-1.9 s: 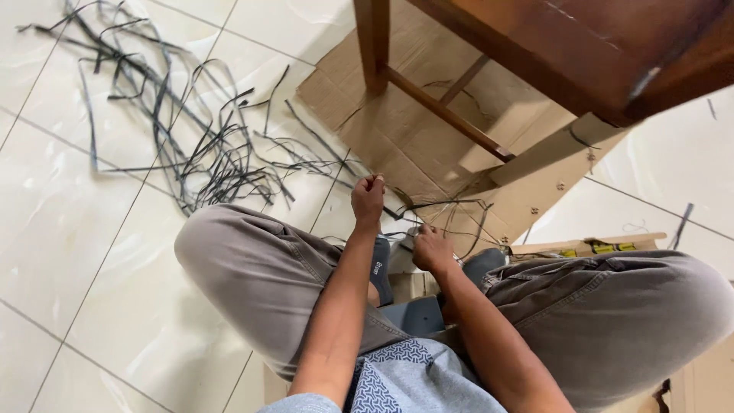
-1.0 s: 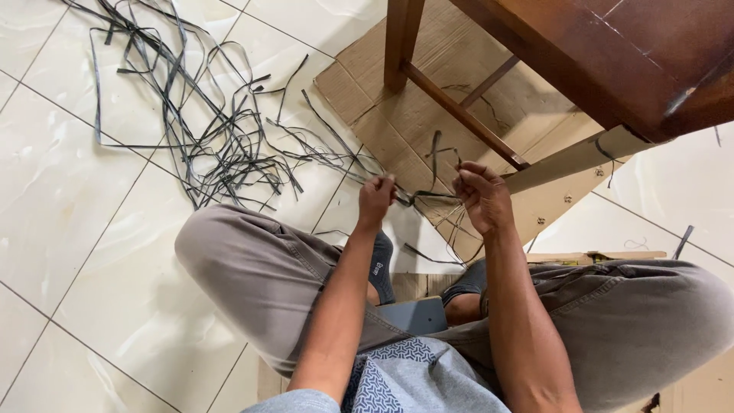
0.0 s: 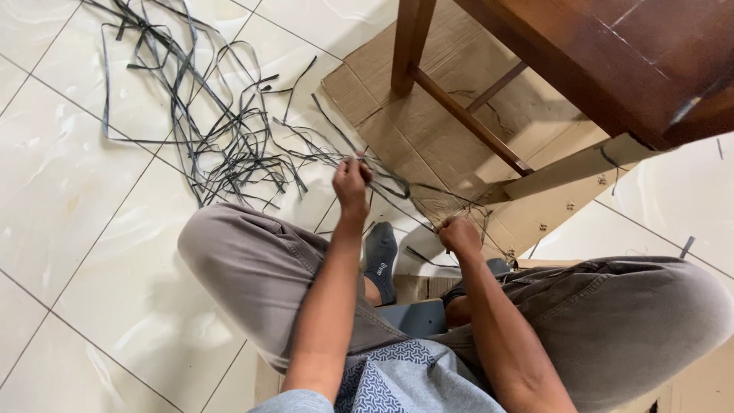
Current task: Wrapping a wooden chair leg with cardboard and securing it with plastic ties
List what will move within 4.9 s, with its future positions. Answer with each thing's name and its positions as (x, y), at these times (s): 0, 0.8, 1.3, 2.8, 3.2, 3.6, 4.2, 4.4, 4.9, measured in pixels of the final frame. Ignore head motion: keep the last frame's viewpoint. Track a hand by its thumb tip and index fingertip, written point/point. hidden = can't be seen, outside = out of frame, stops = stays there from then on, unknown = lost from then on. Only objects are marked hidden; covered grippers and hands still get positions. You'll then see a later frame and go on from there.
thin black plastic tie: (427, 213) (393, 195) (393, 192) (432, 227) (405, 203) (397, 196) (427, 152) (403, 172) (452, 171)
left hand: (353, 157)/(360, 158) (323, 191)/(313, 179) (316, 191)/(299, 186) (445, 284)/(433, 279) (401, 202)/(395, 204) (355, 182)/(356, 186) (356, 173)/(327, 165) (398, 172)/(393, 164) (440, 162)/(441, 163)
right hand: (441, 232)/(440, 230) (408, 211)/(405, 209) (404, 204)/(404, 200) (417, 173)/(414, 175) (406, 193)/(407, 192) (422, 184)/(422, 186) (434, 159)/(428, 163) (413, 172)/(409, 177) (469, 183)/(467, 189)

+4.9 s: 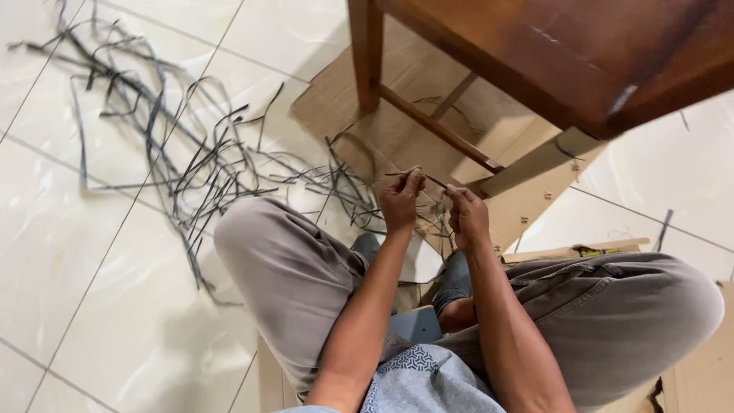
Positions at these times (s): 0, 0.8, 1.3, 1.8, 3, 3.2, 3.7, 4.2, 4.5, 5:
thin black plastic tie: (431, 178) (542, 191) (524, 178) (522, 177) (516, 187) (515, 196) (506, 202) (519, 195) (508, 205) (505, 205)
left hand: (418, 171)/(420, 171) (508, 164)/(509, 153) (513, 156)/(516, 161) (511, 166)/(512, 173) (498, 177)/(499, 180) (505, 186)/(502, 188) (507, 194)/(502, 193) (520, 196)/(517, 191) (514, 202)/(511, 199) (511, 200)/(506, 198)
right hand: (449, 188)/(448, 194) (562, 214)/(558, 220) (538, 178)/(535, 179) (538, 171)/(528, 176) (532, 195)/(525, 196) (527, 201)/(520, 202) (514, 212)/(509, 210) (526, 207)/(517, 208) (512, 214)/(507, 214) (533, 220)/(533, 209)

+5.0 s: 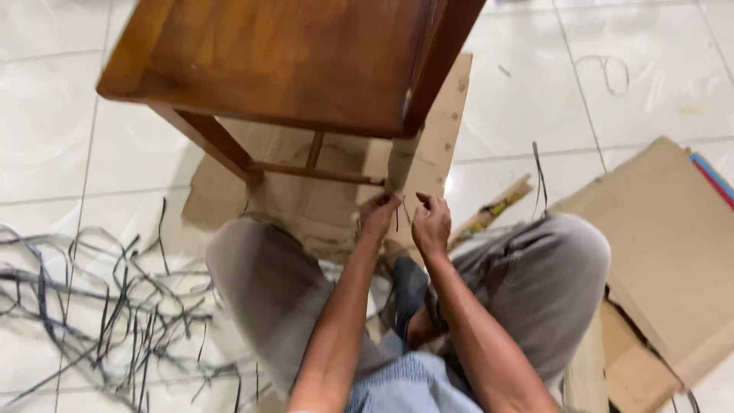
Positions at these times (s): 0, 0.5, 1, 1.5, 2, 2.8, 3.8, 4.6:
thin black plastic tie: (398, 204) (396, 197) (396, 196) (395, 189) (394, 186) (398, 188) (397, 188) (398, 180)
left hand: (398, 198)/(398, 197) (394, 214)/(395, 207) (398, 206)/(396, 200) (394, 190)/(394, 188) (393, 187)/(390, 186) (392, 182)/(392, 186) (398, 193)/(392, 192) (388, 192)/(387, 191)
right hand: (418, 208)/(414, 199) (399, 197)/(399, 195) (397, 196)/(400, 194) (401, 195)/(398, 193) (397, 196)/(397, 193) (398, 191)/(401, 191) (403, 197)/(403, 191) (413, 174)/(413, 177)

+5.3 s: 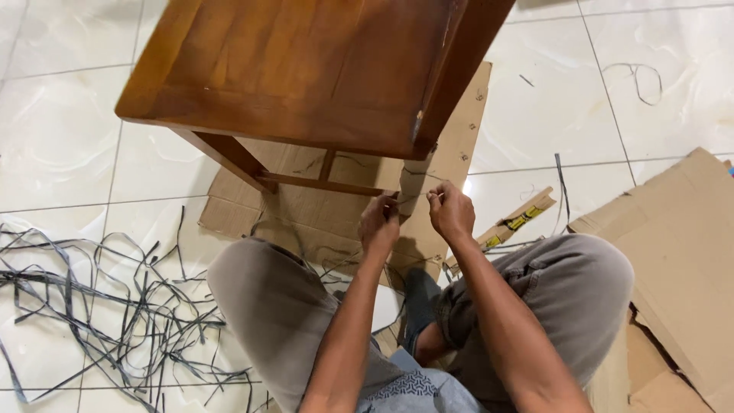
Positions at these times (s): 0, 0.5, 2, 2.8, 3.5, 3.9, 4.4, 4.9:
left hand: (395, 208)/(395, 207) (397, 206)/(396, 205) (416, 220)/(414, 215) (413, 217)/(412, 214) (404, 198)/(407, 200) (410, 199)/(407, 202) stops
right hand: (432, 199)/(434, 199) (426, 207)/(427, 209) (421, 210)/(422, 207) (419, 205)/(417, 202) (416, 206)/(415, 202) (420, 208)/(418, 206) (423, 200)/(424, 197) (421, 203)/(418, 202)

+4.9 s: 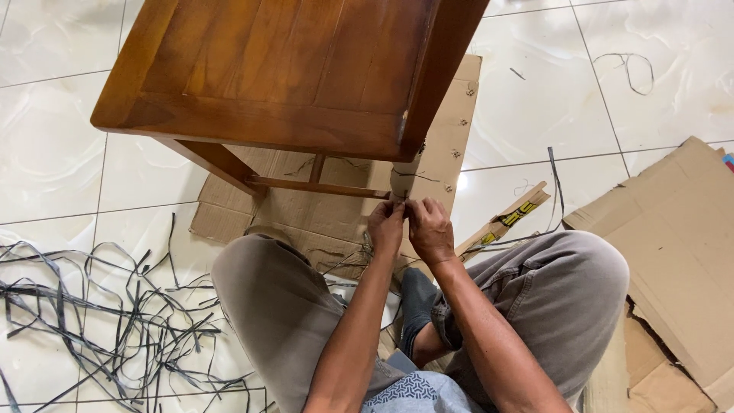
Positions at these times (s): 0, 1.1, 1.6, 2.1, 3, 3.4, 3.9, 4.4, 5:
black plastic strip: hidden hidden hidden hidden (399, 251) (384, 262) (354, 290) (304, 310) (301, 300)
left hand: (403, 204)/(403, 204) (397, 209)/(397, 203) (391, 204)/(389, 201) (414, 209)/(409, 207) (399, 252)/(398, 255) (383, 263)/(386, 263) (349, 288)/(349, 288) (298, 313)/(301, 313) (294, 306)/(296, 304)
right hand: (411, 209)/(408, 208) (411, 210)/(409, 205) (421, 206)/(422, 204) (421, 220)/(422, 220) (405, 252)/(405, 251) (387, 261)/(388, 258) (357, 289)/(359, 287) (310, 314)/(312, 313) (306, 295)/(309, 293)

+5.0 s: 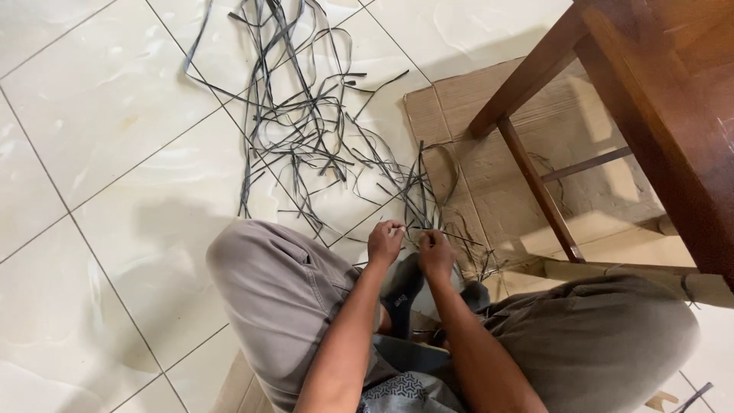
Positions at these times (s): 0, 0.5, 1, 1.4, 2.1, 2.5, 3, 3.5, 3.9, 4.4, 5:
black plastic strip: (413, 233) (419, 229) (410, 214) (438, 214) (458, 212) (449, 213) (436, 219) (430, 218) (431, 215) (415, 217) (388, 236)
left hand: (403, 230)/(402, 229) (397, 216)/(398, 213) (386, 190)/(379, 180) (429, 218)/(429, 210) (425, 226)/(429, 214) (455, 221)/(447, 205) (438, 206)/(436, 205) (433, 205)/(429, 203) (423, 198)/(421, 199) (414, 194)/(415, 200) (380, 173)/(381, 174)
right hand: (424, 236)/(423, 236) (439, 241)/(435, 243) (441, 231)/(435, 235) (461, 200)/(459, 196) (492, 199)/(486, 199) (453, 209)/(450, 207) (437, 220)/(437, 211) (427, 224)/(428, 214) (435, 219)/(433, 221) (427, 226)/(416, 223) (390, 270)/(379, 269)

